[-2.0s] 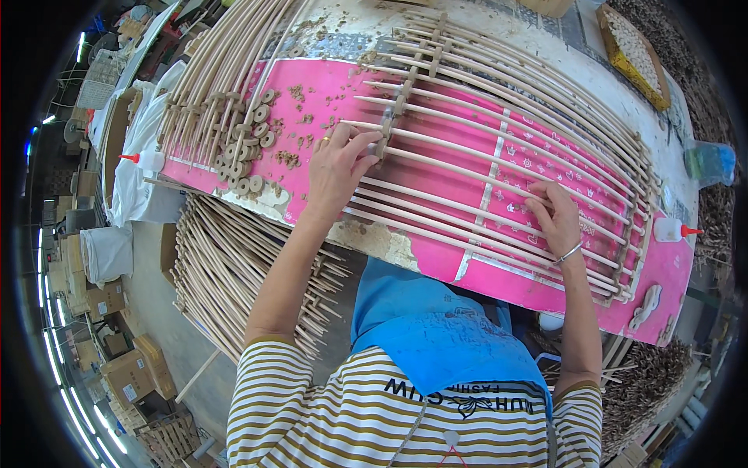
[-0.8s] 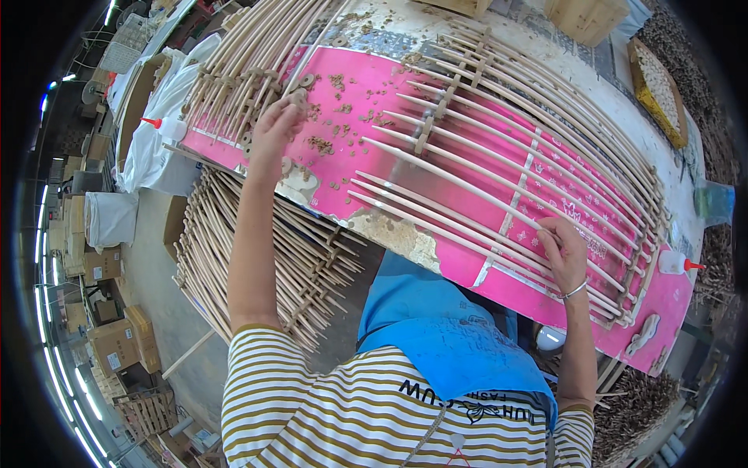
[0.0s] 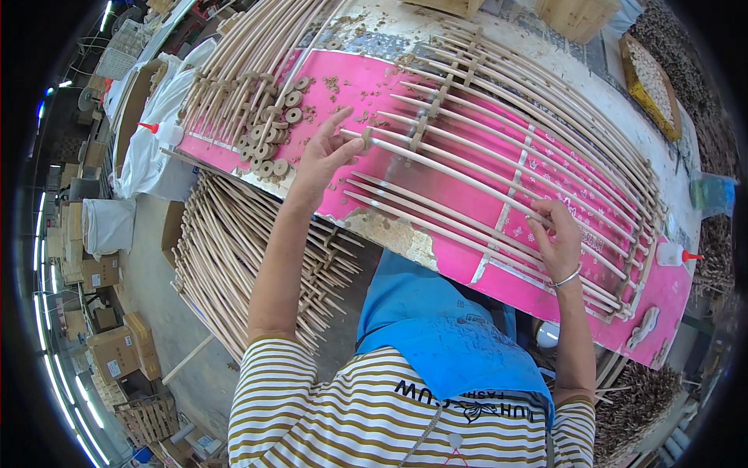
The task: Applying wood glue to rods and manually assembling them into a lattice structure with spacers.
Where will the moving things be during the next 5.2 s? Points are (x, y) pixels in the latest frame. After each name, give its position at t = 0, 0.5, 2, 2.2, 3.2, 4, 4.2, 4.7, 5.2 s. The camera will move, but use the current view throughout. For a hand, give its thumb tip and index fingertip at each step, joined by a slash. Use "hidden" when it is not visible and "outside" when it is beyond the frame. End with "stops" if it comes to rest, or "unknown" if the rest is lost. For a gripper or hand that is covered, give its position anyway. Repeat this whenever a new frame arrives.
wooden rod with ball tip: (507, 200) (508, 206) (497, 209) (493, 209) (514, 220) (508, 219) stops
brown ring spacer: (367, 138) (380, 153) (410, 158) hidden hidden (408, 170) stops
left hand: (362, 142)/(353, 114) (373, 152)/(353, 111) (388, 167)/(403, 143) (432, 170)/(449, 148) (480, 168)/(495, 165) (481, 173)/(501, 167) (481, 173)/(501, 168) (480, 175)/(502, 167) (492, 182)/(509, 169)
right hand: (532, 219)/(536, 211) (528, 219)/(530, 211) (519, 214)/(524, 210) (534, 220)/(539, 212) (548, 242)/(552, 236) (584, 212)/(585, 203) (579, 212)/(580, 205) (583, 208)/(583, 204) (598, 216)/(598, 211)

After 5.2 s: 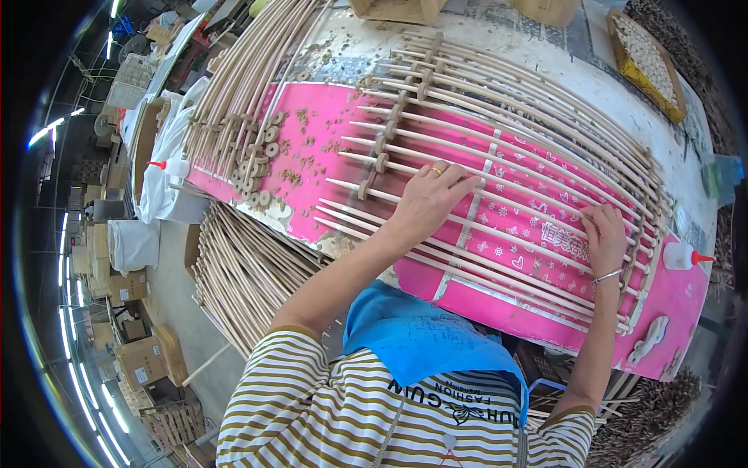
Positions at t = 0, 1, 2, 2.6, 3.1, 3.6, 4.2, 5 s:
left hand: (457, 194)/(475, 179) (377, 174)/(389, 152) (370, 177)/(381, 160) (364, 177)/(373, 161) (349, 166)/(365, 152) (345, 171)/(353, 155) (317, 193)/(319, 178) (271, 171)/(269, 159)

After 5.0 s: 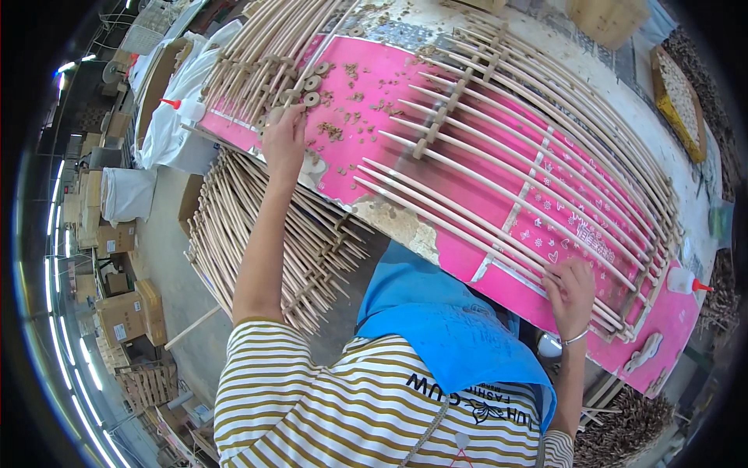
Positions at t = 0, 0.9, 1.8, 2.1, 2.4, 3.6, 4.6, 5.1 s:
wooden rod with ball tip: (508, 239) (502, 218) (494, 211) (496, 215) (496, 216) (525, 227) stops
wooden rod with ball tip: (503, 246) (503, 246) (503, 246) (503, 246) (503, 246) (503, 246) (503, 237) (497, 231)
brown ring spacer: (278, 115) (352, 123) (369, 151) (379, 154) (364, 149) (409, 165) stops
left hand: (302, 122)/(303, 109) (349, 126)/(355, 118) (359, 146)/(370, 148) (367, 152)/(378, 149) (358, 147)/(367, 147) (399, 174)/(407, 153) (297, 157)/(293, 136) (321, 145)/(336, 143)
right hand: (547, 280)/(554, 270) (564, 268)/(565, 261) (558, 256)/(562, 251) (551, 257)/(556, 254) (544, 249)/(552, 245) (557, 250)/(563, 248) (538, 262)/(539, 255) (541, 265)/(542, 257)

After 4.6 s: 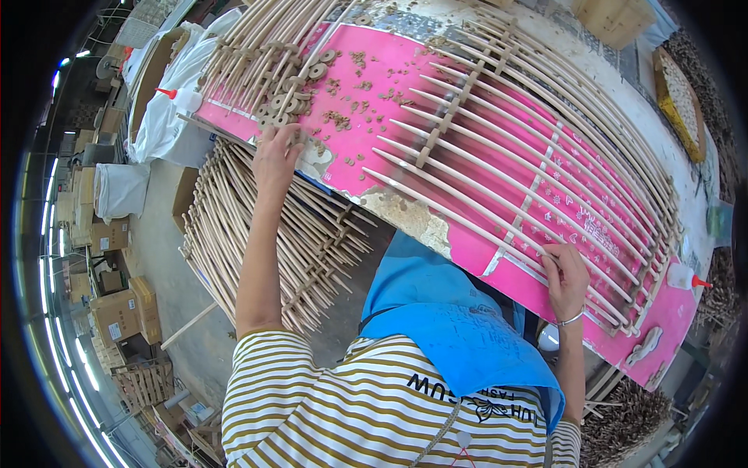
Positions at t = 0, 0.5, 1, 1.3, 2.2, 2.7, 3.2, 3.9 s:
wooden rod with ball tip: (514, 232) (508, 226) (500, 221) (496, 219) (499, 222) (517, 238) (516, 237) (532, 242)
brown ring spacer: hidden (343, 137) (365, 146) (374, 153) (392, 166) (406, 176) (402, 170) (423, 172)
left hand: (300, 148)/(297, 126) (329, 135)/(344, 133) (352, 140)/(366, 141) (363, 149)/(374, 151) (374, 161)/(372, 158) (404, 189)/(413, 162) (390, 181)/(402, 158) (405, 180)/(415, 154)
right hand: (547, 257)/(549, 250) (551, 261)/(551, 252) (544, 256)/(546, 249) (543, 253)/(548, 246) (544, 253)/(547, 251) (543, 259)/(547, 254) (530, 251)/(537, 249) (535, 273)/(541, 263)

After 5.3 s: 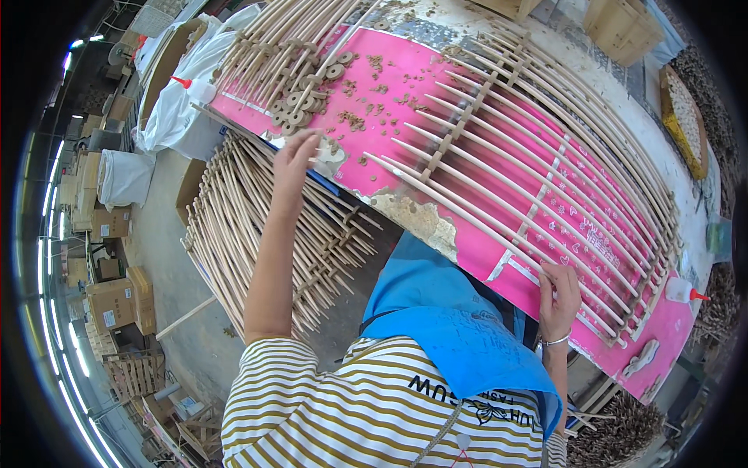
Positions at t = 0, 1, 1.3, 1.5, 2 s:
brown ring spacer: (311, 140) (369, 165) (390, 184) (394, 188) (407, 198)
left hand: (314, 138)/(317, 133) (357, 158)/(371, 162) (383, 176)/(390, 181) (387, 180)/(392, 184) (393, 204)/(384, 184)

